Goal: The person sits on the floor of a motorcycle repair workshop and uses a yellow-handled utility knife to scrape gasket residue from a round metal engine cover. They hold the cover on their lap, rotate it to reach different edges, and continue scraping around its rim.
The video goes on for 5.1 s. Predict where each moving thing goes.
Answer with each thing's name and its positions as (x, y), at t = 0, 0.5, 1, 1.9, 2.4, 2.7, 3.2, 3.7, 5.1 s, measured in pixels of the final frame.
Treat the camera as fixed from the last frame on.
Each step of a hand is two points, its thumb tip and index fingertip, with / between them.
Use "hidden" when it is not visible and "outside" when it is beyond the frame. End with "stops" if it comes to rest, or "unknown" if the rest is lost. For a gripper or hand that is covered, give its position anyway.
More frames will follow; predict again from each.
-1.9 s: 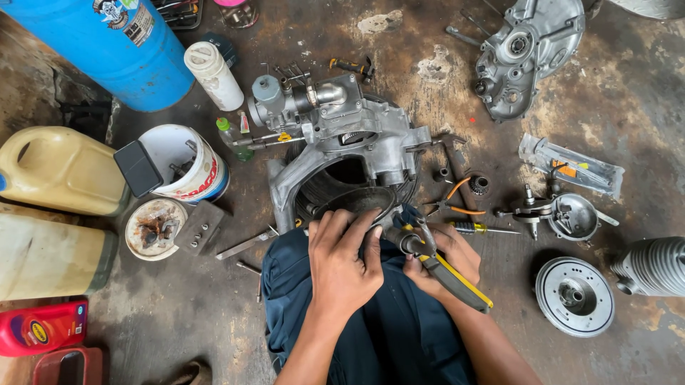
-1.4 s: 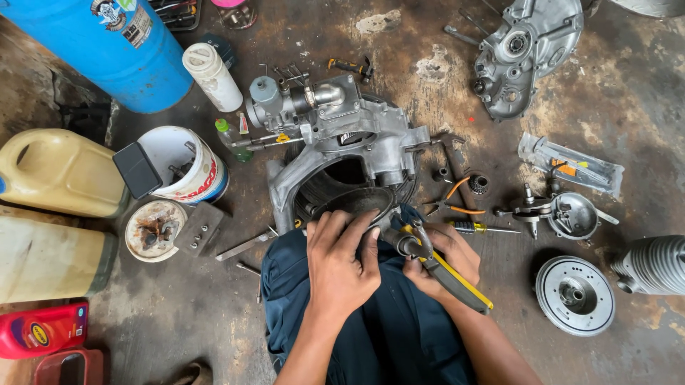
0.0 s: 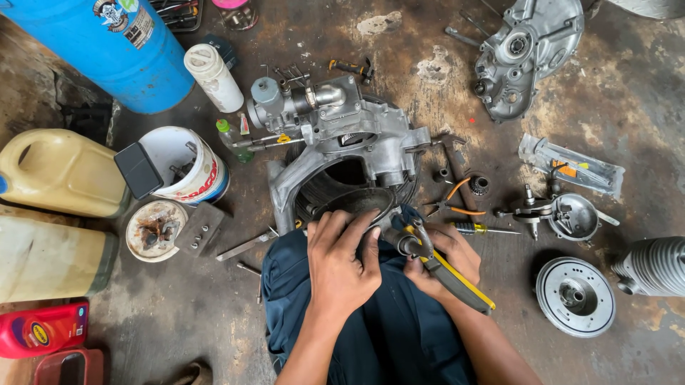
round metal engine cover with lever arm: (359, 211) (358, 212) (356, 212) (355, 210) (355, 210) (356, 211) (362, 210) (357, 221) (364, 227)
yellow-handled utility knife: (449, 274) (452, 270) (491, 233) (466, 236) (462, 239) (458, 238) (474, 250) (471, 260) (451, 284)
left hand: (376, 224)/(382, 211) (376, 224)/(381, 209) (376, 237)/(378, 215) (374, 232)/(376, 211) (373, 233)/(375, 210) (373, 234)/(375, 209) (366, 235)/(368, 214) (328, 232)/(339, 219) (339, 236)/(349, 222)
right hand: (414, 246)/(421, 237) (414, 245)/(420, 235) (456, 221)/(461, 223) (425, 225)/(443, 214) (424, 226)/(441, 217) (418, 228)/(435, 215) (436, 230)/(457, 221) (431, 243)/(451, 229) (399, 263)/(418, 245)

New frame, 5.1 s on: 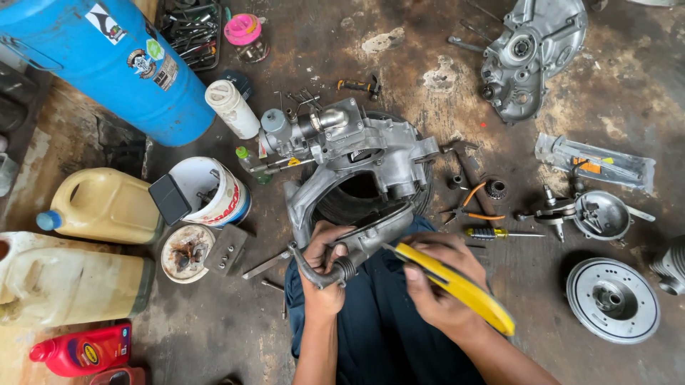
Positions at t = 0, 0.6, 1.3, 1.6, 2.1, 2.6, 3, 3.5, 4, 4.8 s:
round metal engine cover with lever arm: (369, 235) (363, 227) (327, 223) (310, 246) (297, 244) (366, 211) (362, 200) (316, 235) (302, 242) (318, 242)
yellow-handled utility knife: (455, 287) (541, 233) (453, 227) (428, 233) (421, 224) (433, 194) (440, 197) (447, 201) (458, 222) (458, 222)
orange-brown rag: hidden hidden (360, 256) (360, 256) (360, 256) (360, 256) (360, 256) (360, 256) (347, 266) (347, 263)
left hand: (344, 246)/(355, 231) (337, 236)/(344, 223) (304, 255)/(302, 227) (294, 275)/(291, 249) (283, 273)/(275, 249) (353, 229)/(349, 211) (352, 225)/(343, 204) (303, 264)/(294, 240) (282, 266)/(278, 243) (294, 257)/(295, 241)
right hand: (403, 268)/(419, 249) (504, 211)/(510, 202) (453, 235)/(455, 218) (445, 230)/(435, 219) (438, 228)/(436, 220) (449, 196)/(446, 184) (496, 92)/(497, 94) (449, 218)/(456, 218) (358, 274)/(343, 255) (345, 244)/(350, 231)

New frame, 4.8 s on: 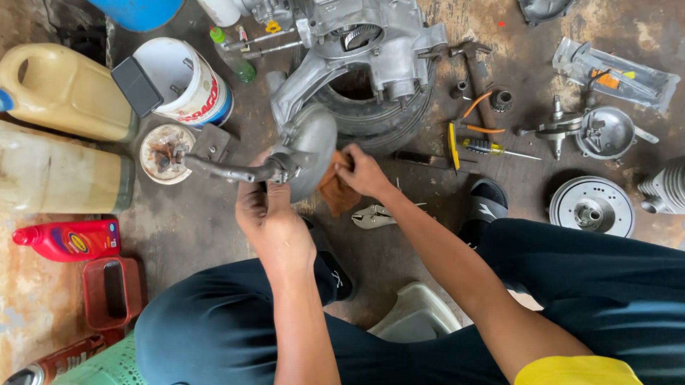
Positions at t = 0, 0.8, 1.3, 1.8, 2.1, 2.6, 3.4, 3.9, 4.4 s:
round metal engine cover with lever arm: (304, 153) (315, 152) (388, 174) (406, 156) (441, 129) (428, 127) (426, 121) (425, 123) (421, 124)
small thin metal pick: hidden hidden hidden hidden (523, 29) (512, 88) (462, 112) (456, 114) (447, 118)
left hand: (275, 169)/(277, 151) (300, 160)/(279, 154) (396, 197)/(365, 177) (413, 178)/(390, 154) (453, 153)/(428, 125) (453, 161)/(410, 135) (442, 172)/(414, 136) (437, 168)/(411, 138) (432, 171)/(413, 133)
right hand: (336, 170)/(343, 156) (394, 189)/(394, 189) (497, 94)/(498, 92) (480, 108)/(484, 102) (515, 41)/(519, 31) (501, 109)/(498, 87) (457, 149)/(458, 136) (455, 146)/(451, 130) (451, 149)/(440, 135)

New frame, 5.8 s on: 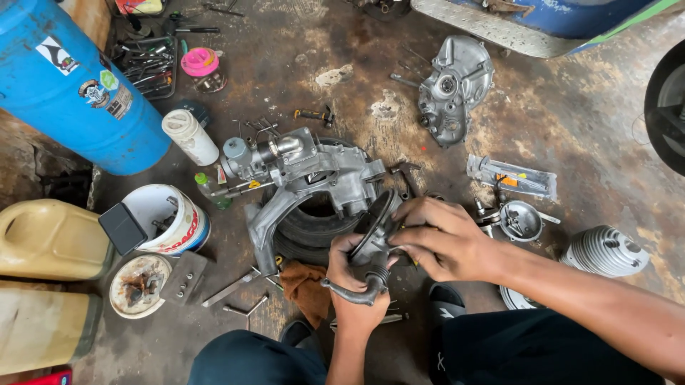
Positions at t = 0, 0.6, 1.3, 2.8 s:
small thin metal pick: (396, 228) (406, 221) (417, 213) hidden
left hand: (389, 264)/(363, 242) (392, 262)/(362, 240) (392, 257)/(361, 235) (388, 266)/(371, 229)
right hand: (401, 244)/(396, 239) (390, 251)/(377, 237) (415, 225)/(412, 213) (394, 244)/(378, 237)

